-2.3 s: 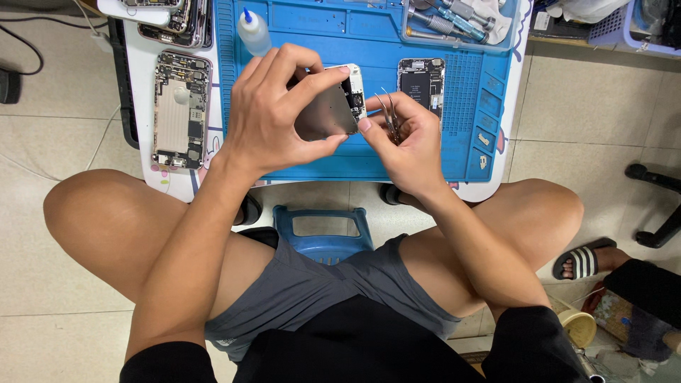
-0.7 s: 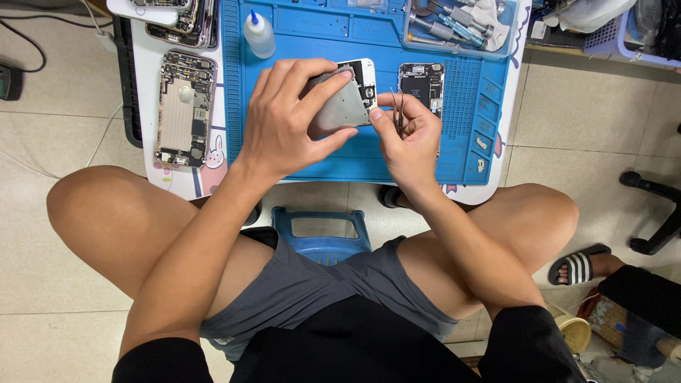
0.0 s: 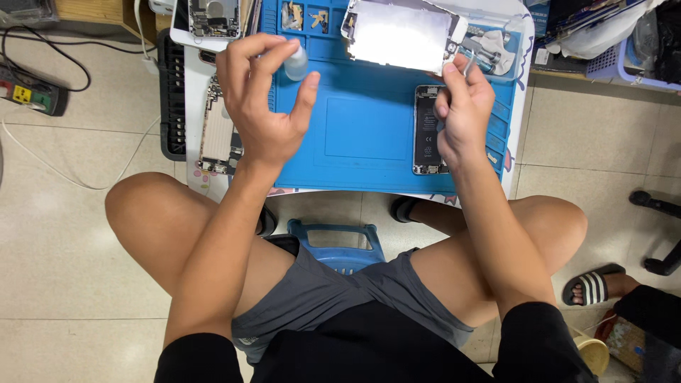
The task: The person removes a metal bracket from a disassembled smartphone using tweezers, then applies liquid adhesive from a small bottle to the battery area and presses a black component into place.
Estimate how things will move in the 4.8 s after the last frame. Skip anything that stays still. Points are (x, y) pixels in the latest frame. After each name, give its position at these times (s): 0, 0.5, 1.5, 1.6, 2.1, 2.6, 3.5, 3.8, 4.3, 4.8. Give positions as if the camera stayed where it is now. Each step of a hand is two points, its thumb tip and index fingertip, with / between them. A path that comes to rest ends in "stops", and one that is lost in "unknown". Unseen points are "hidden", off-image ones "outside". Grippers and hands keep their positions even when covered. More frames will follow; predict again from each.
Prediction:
white phone screen assembly with metal backplate: (402, 35) outside (326, 8) stops
curved metal tweezers: (466, 68) (375, 3) (475, 57) (500, 84) (506, 93) (510, 85) (493, 85) stops
open phone body with black battery: (429, 130) (429, 130) (429, 130) (429, 130) (429, 130) (429, 130) (436, 124) (429, 125) (381, 124) (378, 128)
left hand: (310, 68)/(298, 47) (243, 27)/(232, 8) (276, 42)/(277, 30) (304, 58)/(308, 57) (381, 128)/(361, 138) (379, 130)/(360, 138) (370, 128)/(369, 124) (370, 129)/(368, 122) (378, 143)/(376, 107) (374, 157)/(374, 114)
right hand: (448, 65)/(451, 61) (369, 5)/(370, 6) (474, 58)/(474, 56) (489, 74)/(491, 73) (478, 91)/(486, 88) (476, 84)/(490, 83) (423, 125)/(471, 86) (436, 110)/(439, 104) (391, 111)/(393, 104) (386, 120)/(398, 107)

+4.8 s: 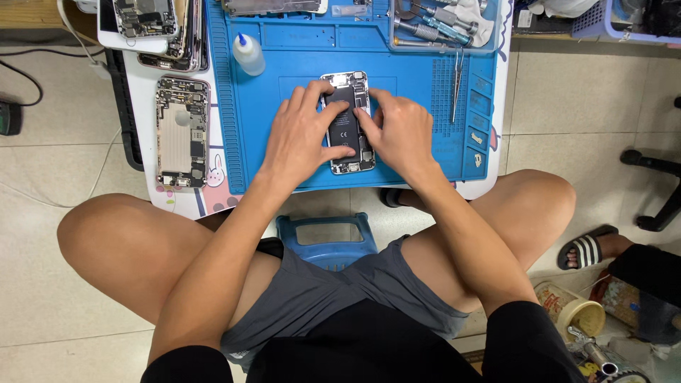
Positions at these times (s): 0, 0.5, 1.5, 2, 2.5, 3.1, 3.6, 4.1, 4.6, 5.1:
curved metal tweezers: (456, 85) (463, 67) (380, 135) (375, 136) (380, 134) (378, 135) (383, 136) (412, 119) (410, 111) (422, 99)
left hand: (347, 153)/(342, 107) (359, 154)/(346, 96) (359, 154)/(349, 89) (359, 153)/(349, 90) (360, 153)/(349, 91) (360, 153)/(349, 92) (360, 153)/(351, 92) (365, 145)/(364, 134) (367, 149)/(363, 134) (367, 134)/(361, 126)
right hand: (357, 112)/(369, 96) (457, 69)/(474, 57) (381, 134)/(382, 133) (379, 136)/(382, 135) (378, 136)/(380, 132) (377, 135)/(378, 133) (378, 134)/(378, 133) (401, 115)/(403, 116) (401, 106)/(401, 106) (413, 90)/(413, 86)

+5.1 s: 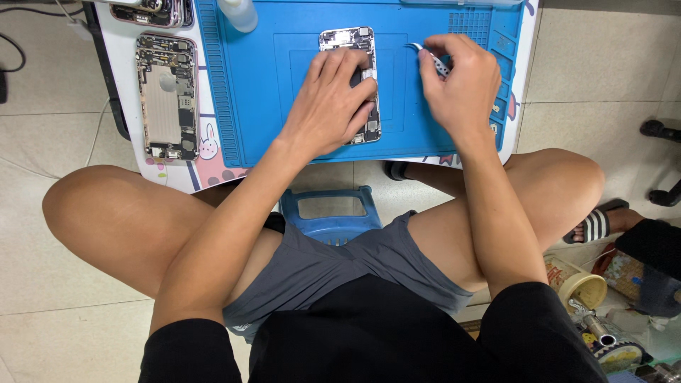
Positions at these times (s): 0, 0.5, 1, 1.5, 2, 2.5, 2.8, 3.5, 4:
curved metal tweezers: (434, 61) (441, 45) (455, 56) stops
open phone body with black battery: (352, 85) (353, 87) (354, 95) stops
left hand: (371, 102)/(365, 92) (369, 99)/(345, 46) (384, 94)/(340, 51) (368, 73)/(344, 56) (356, 77)/(355, 55) (357, 81)/(358, 56) (359, 80)/(356, 55) (360, 81)/(352, 55) (368, 110)/(342, 54)
right hand: (425, 50)/(425, 45) (439, 46)/(436, 40) outside outside outside outside outside outside outside

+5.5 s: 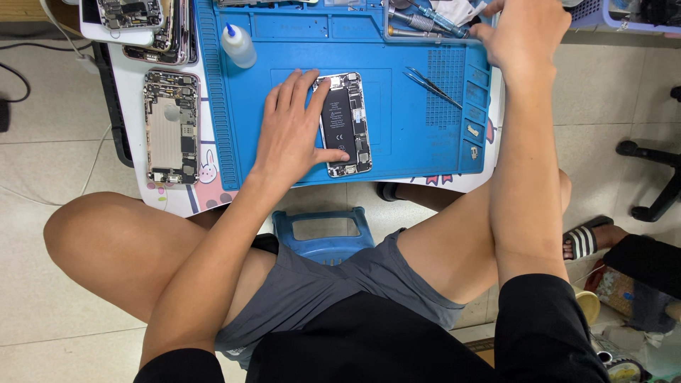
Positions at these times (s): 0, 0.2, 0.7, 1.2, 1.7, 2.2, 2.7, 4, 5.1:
flat black pry tool: hidden hidden (541, 9) (392, 95) (356, 99) (358, 98) (359, 95) (363, 90) (367, 86)
right hand: (471, 26)/(488, 18) (471, 29)/(485, 30) (523, 9)/(528, 6) (389, 97)/(385, 87) (358, 94)/(352, 93) (360, 95)/(351, 96) (358, 95)/(352, 93) (356, 87)/(351, 85) (358, 84)/(354, 84)

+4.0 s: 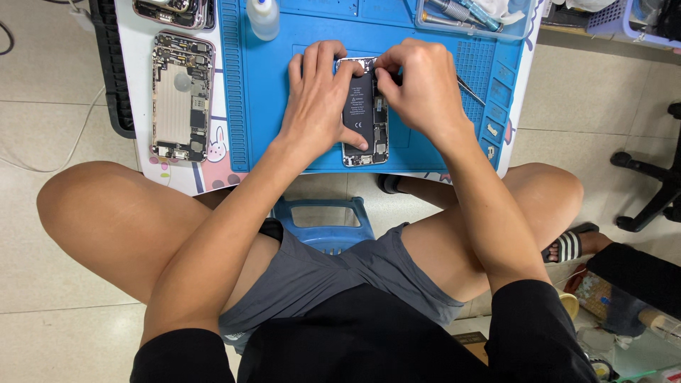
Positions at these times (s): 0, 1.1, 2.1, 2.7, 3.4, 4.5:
flat black pry tool: (392, 76) (395, 72) (404, 73) (405, 78) (401, 103) (399, 105)
left hand: (366, 152)/(356, 71) (367, 151)/(357, 71) (353, 158)/(353, 68) (346, 163)/(350, 64) stops
right hand: (384, 71)/(378, 68) (386, 69)/(381, 68) (378, 66)/(383, 66) (392, 73)/(389, 74) (392, 102)/(389, 102) (392, 103)/(384, 104)

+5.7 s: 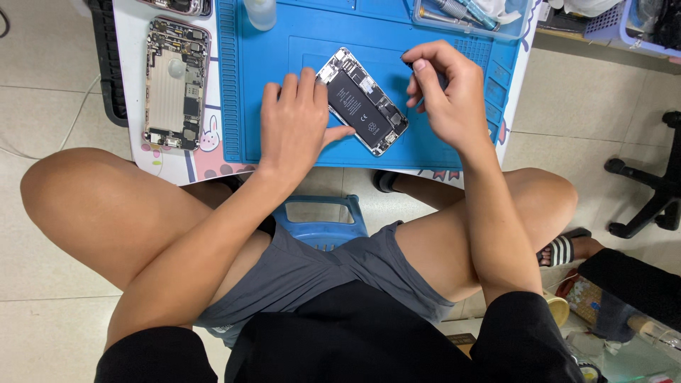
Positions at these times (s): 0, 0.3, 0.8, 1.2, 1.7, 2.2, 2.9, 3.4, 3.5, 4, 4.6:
open phone body with black battery: (362, 101) (369, 108) (359, 103) (345, 95) (351, 106) stops
flat black pry tool: (436, 77) (432, 68) (470, 63) (419, 75) (399, 104) (395, 106) (393, 101) (390, 98) stops
small plastic bottle with blue nozzle: (260, 13) (260, 13) (260, 13) (260, 13) (260, 13) (260, 13) (260, 13) (260, 13) (260, 13) (260, 13) (326, 38)
left hand: (355, 132)/(310, 103) (338, 136)/(363, 81) (351, 133)/(344, 76) (347, 96)/(316, 76) (353, 120)/(331, 71) (354, 121)/(316, 51) (349, 119)/(317, 56) (349, 119)/(316, 56) (350, 120)/(316, 57) (271, 35)/(226, 17) (346, 52)/(320, 29)
right hand: (419, 63)/(406, 61) (402, 83)/(417, 41) (467, 57)/(441, 48) (428, 76)/(405, 65) (395, 98)/(388, 97) (389, 101)/(383, 100) (387, 98)/(381, 97) (381, 98)/(378, 96) stops

